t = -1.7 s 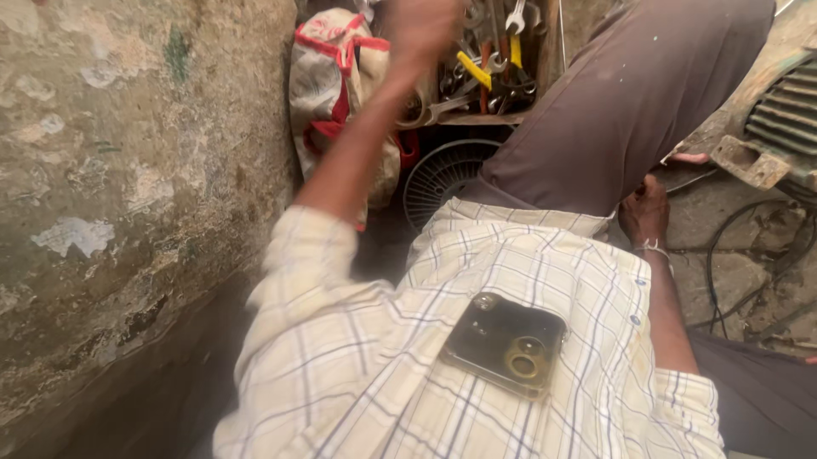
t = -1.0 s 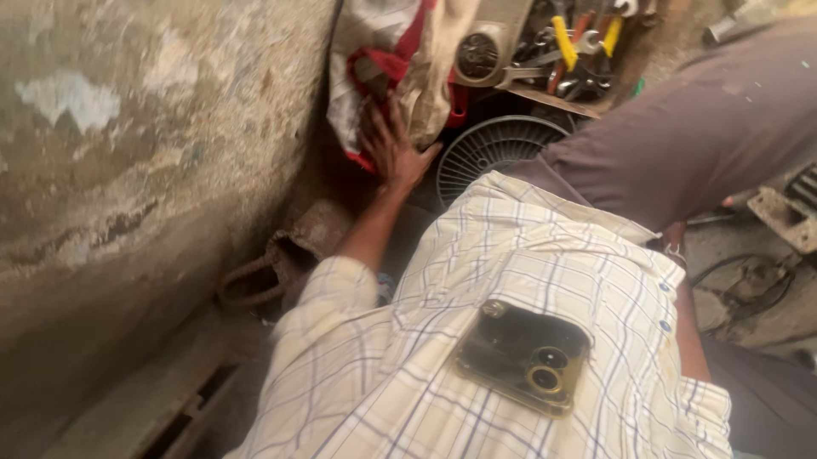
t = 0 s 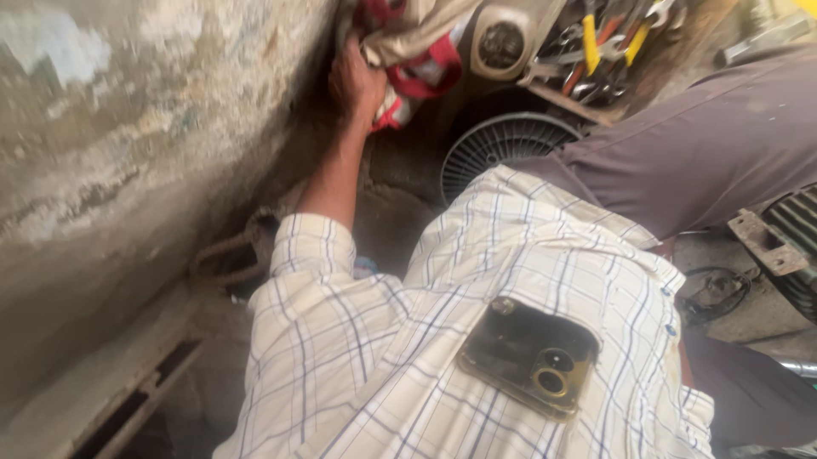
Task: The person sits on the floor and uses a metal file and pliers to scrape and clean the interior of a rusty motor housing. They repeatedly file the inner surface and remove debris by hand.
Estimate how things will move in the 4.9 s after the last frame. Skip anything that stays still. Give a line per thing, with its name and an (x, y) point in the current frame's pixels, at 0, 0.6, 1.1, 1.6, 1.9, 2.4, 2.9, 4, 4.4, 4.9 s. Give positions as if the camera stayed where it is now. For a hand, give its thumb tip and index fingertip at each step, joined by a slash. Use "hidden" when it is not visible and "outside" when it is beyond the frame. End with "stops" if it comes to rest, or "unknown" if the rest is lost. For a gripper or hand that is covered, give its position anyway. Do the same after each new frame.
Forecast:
beige cloth bag with red trim: (411, 41) (410, 33) (414, 18) (418, 29) (437, 15) outside (586, 54) stops
left hand: (372, 60)/(357, 28) (372, 79)/(357, 47) (375, 74)/(358, 38) (378, 79)/(361, 42) (390, 73)/(373, 45) (394, 53)/(389, 29) (571, 9)/outside (816, 328)/(797, 310) outside outside
right hand: (633, 221)/(636, 218) (637, 219)/(638, 216) (638, 218)/(639, 214) (649, 228)/(649, 222) (686, 212)/(688, 208) (707, 201)/(723, 193) (705, 198)/(717, 200) outside outside outside

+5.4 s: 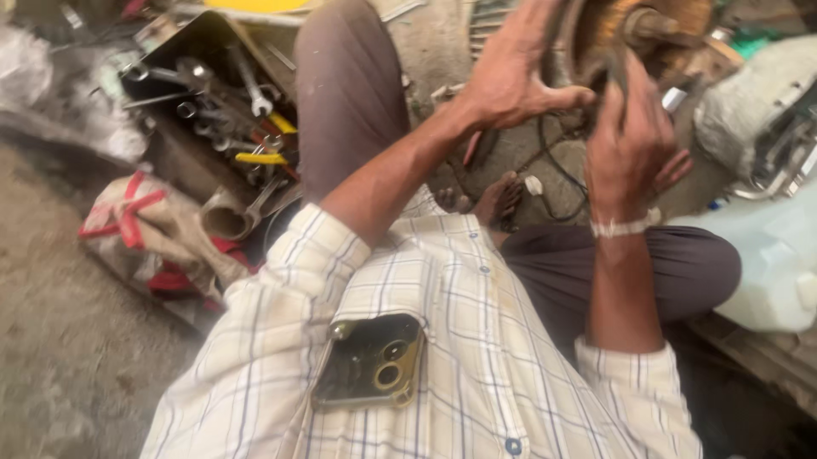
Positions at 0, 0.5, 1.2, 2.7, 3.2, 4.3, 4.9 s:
short flat metal file: (618, 70) (636, 32) (619, 28) (625, 68) (633, 33) (617, 49) (627, 28)

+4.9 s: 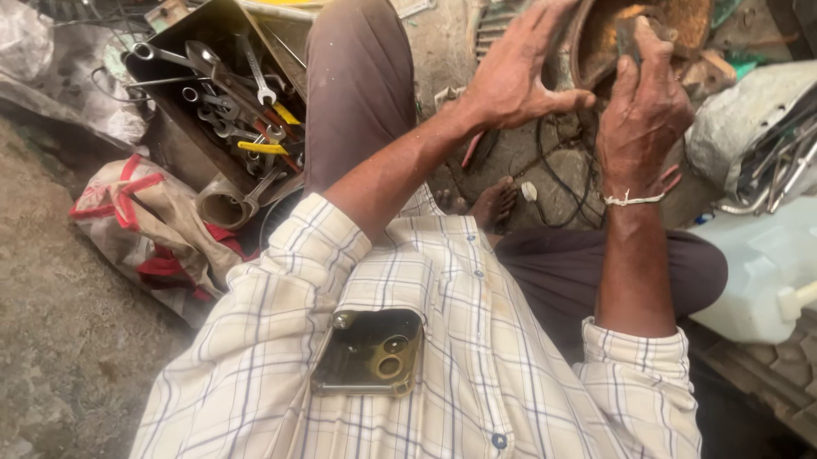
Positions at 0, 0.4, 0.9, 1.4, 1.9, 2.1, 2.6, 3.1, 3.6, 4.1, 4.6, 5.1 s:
short flat metal file: (627, 40) (623, 57) (634, 67) (612, 64) (605, 116) (674, 122) (685, 120) (669, 118) (617, 83) (622, 54) (595, 104) (615, 66)
left hand: (598, 111)/outside (596, 112)/outside (592, 110)/outside (587, 112)/outside (577, 110)/outside (586, 104)/outside (587, 122)/(625, 52) (575, 130)/(609, 75) (553, 128)/(580, 64) (536, 123)/(580, 73) (544, 136)/(572, 72) (563, 112)/(552, 18)
right hand: (628, 80)/(645, 52) (631, 86)/(650, 58) (632, 84)/(643, 56) (621, 89)/(639, 59) (614, 121)/(627, 100) (668, 145)/(692, 119) (680, 138)/(705, 116) (663, 130)/(667, 136) (622, 93)/(643, 70) (624, 93)/(637, 71) (610, 99)/(621, 78) (613, 103)/(619, 88)

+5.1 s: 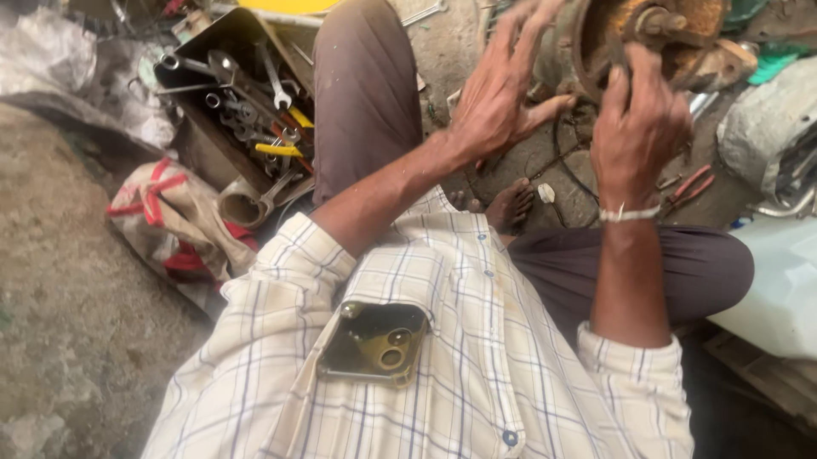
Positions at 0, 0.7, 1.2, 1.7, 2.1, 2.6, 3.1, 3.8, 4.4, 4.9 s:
short flat metal file: (617, 55) (598, 65) (595, 107) (600, 71) (611, 107) (611, 106) (588, 67) (595, 77) (592, 107) (580, 72)
left hand: (564, 105)/(543, 12) (583, 110)/outside (577, 111)/outside (582, 107)/outside (578, 104)/(566, 4) (589, 101)/(574, 5) (578, 98)/outside (579, 108)/outside (565, 105)/(550, 3) (562, 102)/(546, 8)
right hand: (617, 93)/(622, 77) (607, 99)/(613, 80) (605, 102)/(614, 81) (608, 98)/(619, 77) (604, 139)/(634, 102) (609, 120)/(636, 84) (597, 118)/(611, 80) (598, 119)/(620, 83) (589, 117)/(607, 80) (581, 112)/(600, 73)

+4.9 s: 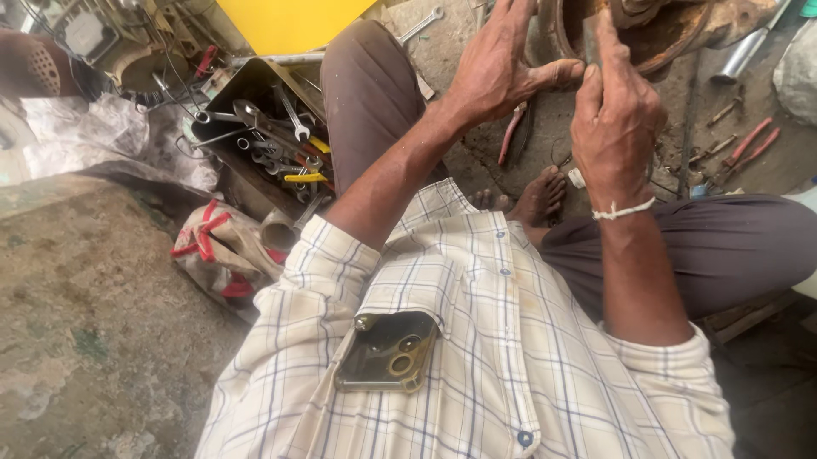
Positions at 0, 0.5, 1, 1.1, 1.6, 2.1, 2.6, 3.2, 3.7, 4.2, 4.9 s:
short flat metal file: (592, 42) (599, 84) (617, 36) (601, 37) (619, 104) (573, 132) (558, 134) (557, 146) (551, 136) (581, 125) (599, 93)
left hand: (579, 76)/outside (587, 78)/outside (593, 76)/outside (598, 72)/outside (568, 115)/(565, 85) (547, 92)/(563, 73) (573, 69)/(609, 41) (558, 81)/(585, 52) (554, 92)/(572, 67) (566, 97)/(571, 72) (571, 37)/outside
right hand: (600, 83)/(614, 39) (605, 87)/(622, 41) (625, 65)/(636, 27) (616, 73)/(622, 33) (618, 116)/(635, 96) (560, 142)/(584, 111) (546, 155)/(561, 128) (544, 161)/(556, 132) (541, 156)/(550, 129) (570, 115)/(572, 103) (597, 107)/(607, 110)

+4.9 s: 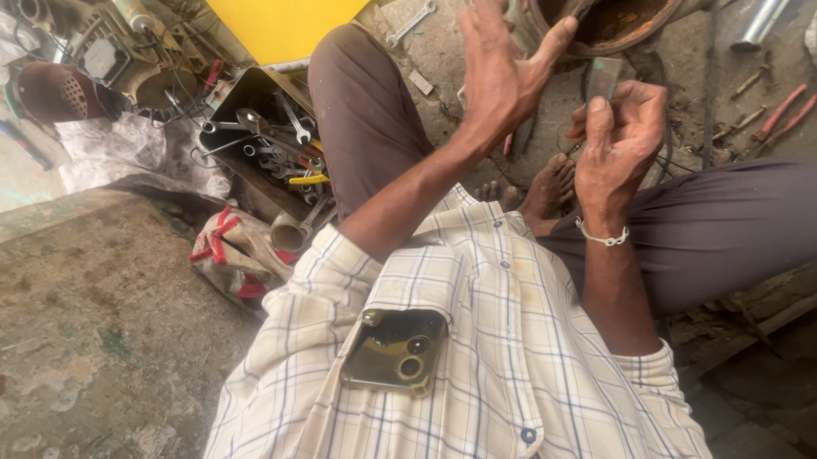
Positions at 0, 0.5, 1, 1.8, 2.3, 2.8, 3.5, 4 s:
short flat metal file: (601, 84) (586, 55) (570, 51) (584, 60) (564, 62) (574, 47) (574, 38) (564, 75)
left hand: (570, 29)/outside (563, 46)/outside (560, 51)/outside (558, 58)/outside (557, 52)/outside (554, 61)/outside (559, 52)/outside (552, 54)/outside
right hand: (600, 98)/(610, 100) (588, 81)/(604, 58) (577, 71)/(584, 34) (579, 76)/(585, 43) (581, 79)/(583, 46) (583, 75)/(584, 41) (582, 76)/(586, 42) (575, 82)/(578, 48)

